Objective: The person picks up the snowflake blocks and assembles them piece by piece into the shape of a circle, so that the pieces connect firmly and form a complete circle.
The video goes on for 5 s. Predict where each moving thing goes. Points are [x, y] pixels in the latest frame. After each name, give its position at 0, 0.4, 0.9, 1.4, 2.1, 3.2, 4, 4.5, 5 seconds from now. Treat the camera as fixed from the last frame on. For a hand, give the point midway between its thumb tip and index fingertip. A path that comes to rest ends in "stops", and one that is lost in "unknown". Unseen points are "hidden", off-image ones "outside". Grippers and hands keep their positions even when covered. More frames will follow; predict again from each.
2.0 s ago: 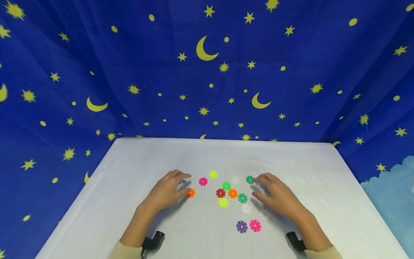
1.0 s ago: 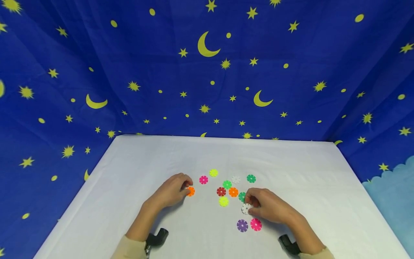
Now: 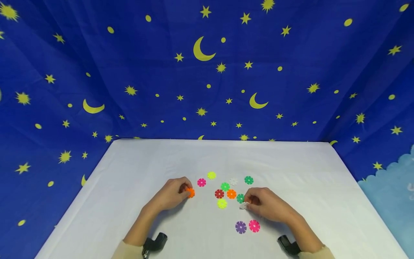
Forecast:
orange snowflake block: [191, 193] [196, 195] [197, 195] [203, 196] [211, 203] [215, 210] [216, 210] [214, 205] [213, 204]
white snowflake block: [244, 205] [243, 202] [242, 201] [238, 200] [230, 202] [224, 208] [222, 209] [221, 204] [220, 203]
left hand: [188, 192] [194, 193] [196, 193] [202, 196] [211, 201] [215, 209] [215, 208] [214, 204] [213, 202]
right hand: [244, 207] [244, 203] [244, 201] [240, 201] [229, 204] [224, 211] [223, 212] [236, 193] [239, 197]

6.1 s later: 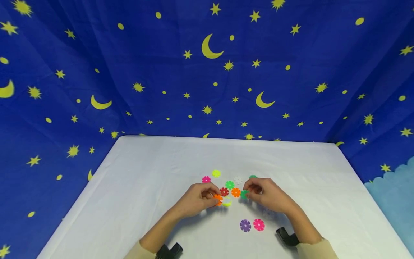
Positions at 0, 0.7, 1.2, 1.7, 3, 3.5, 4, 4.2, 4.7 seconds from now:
orange snowflake block: [218, 200] [219, 195] [220, 197] [219, 199] [215, 187] [210, 185] [209, 187] stops
white snowflake block: [226, 201] [226, 197] [227, 198] [227, 199] [219, 193] [212, 194] [210, 196] stops
teal snowflake block: [245, 194] [237, 196] [235, 199] [234, 200] [224, 200] [214, 202] [211, 204] stops
left hand: [218, 200] [219, 196] [220, 197] [219, 199] [213, 185] [208, 183] [208, 185] stops
right hand: [244, 195] [238, 195] [234, 198] [232, 200] [225, 199] [217, 202] [220, 195] [223, 200] [224, 203]

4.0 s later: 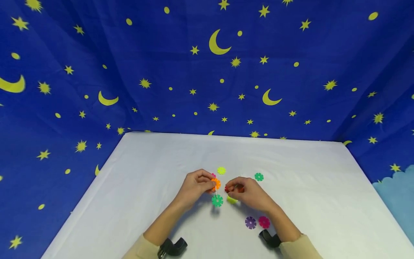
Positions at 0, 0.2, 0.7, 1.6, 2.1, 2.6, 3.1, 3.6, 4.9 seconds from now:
orange snowflake block: [215, 184] [216, 185] [216, 186] [219, 190] [221, 192] [222, 193] [222, 195] [222, 195] [216, 192]
white snowflake block: [216, 193] [216, 193] [216, 195] [218, 199] [220, 200] [221, 202] [220, 204] [220, 203] [216, 201]
teal snowflake block: [217, 201] [217, 201] [217, 203] [219, 206] [221, 208] [221, 210] [219, 212] [219, 212] [215, 208]
yellow snowflake block: [232, 199] [231, 198] [232, 199] [230, 188] [229, 187] [228, 188] [227, 190] [225, 190] [222, 185]
left hand: [214, 182] [214, 182] [214, 184] [217, 188] [219, 190] [220, 190] [222, 192] [221, 192] [215, 188]
right hand: [226, 192] [228, 197] [229, 201] [231, 188] [230, 188] [229, 188] [227, 190] [224, 191] [210, 176]

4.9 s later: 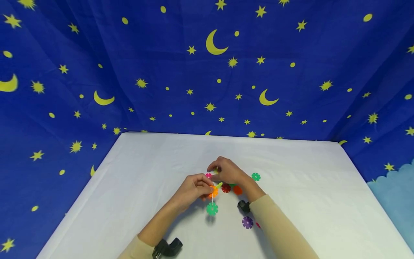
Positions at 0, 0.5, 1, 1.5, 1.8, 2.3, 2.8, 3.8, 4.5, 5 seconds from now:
pink snowflake block: [209, 175] [210, 176] [217, 175] [224, 167] [227, 169] [228, 175] [229, 180] [227, 182] [225, 184] [223, 182]
yellow snowflake block: [215, 172] [217, 172] [223, 172] [228, 174] stops
right hand: [208, 176] [209, 176] [217, 175] [223, 167] [224, 168] [225, 173] [226, 177] stops

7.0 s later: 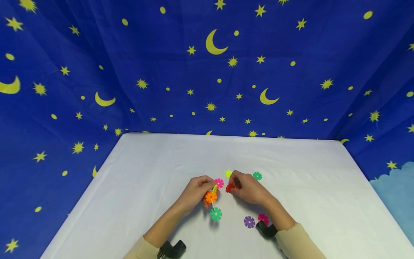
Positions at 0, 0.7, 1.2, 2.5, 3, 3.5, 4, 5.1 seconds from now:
red snowflake block: [230, 188] [231, 181] [227, 183] [225, 187] [224, 183] stops
orange snowflake block: [240, 191] [240, 191] [240, 191] [240, 191] [240, 190] [240, 189] [242, 189] [234, 181]
right hand: [229, 188] [230, 182] [227, 183] [223, 189] [230, 188] [237, 188] [238, 190] [232, 178]

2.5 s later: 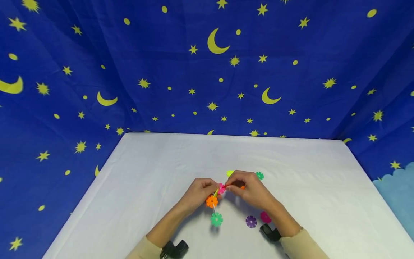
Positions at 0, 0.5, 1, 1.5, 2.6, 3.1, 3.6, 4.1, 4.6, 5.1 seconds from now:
white snowflake block: [214, 210] [214, 208] [216, 208] [216, 208] [210, 206] [210, 207] [211, 208] [206, 207] stops
teal snowflake block: [217, 219] [218, 217] [221, 216] [220, 215] [211, 214] [212, 216] [213, 216] [207, 216] stops
orange snowflake block: [243, 188] [242, 188] [242, 189] [243, 189] [235, 180] [233, 180] [233, 181] [230, 184] stops
right hand: [225, 189] [231, 187] [239, 188] [240, 190] [233, 177] [231, 177] [231, 177] [227, 181] stops

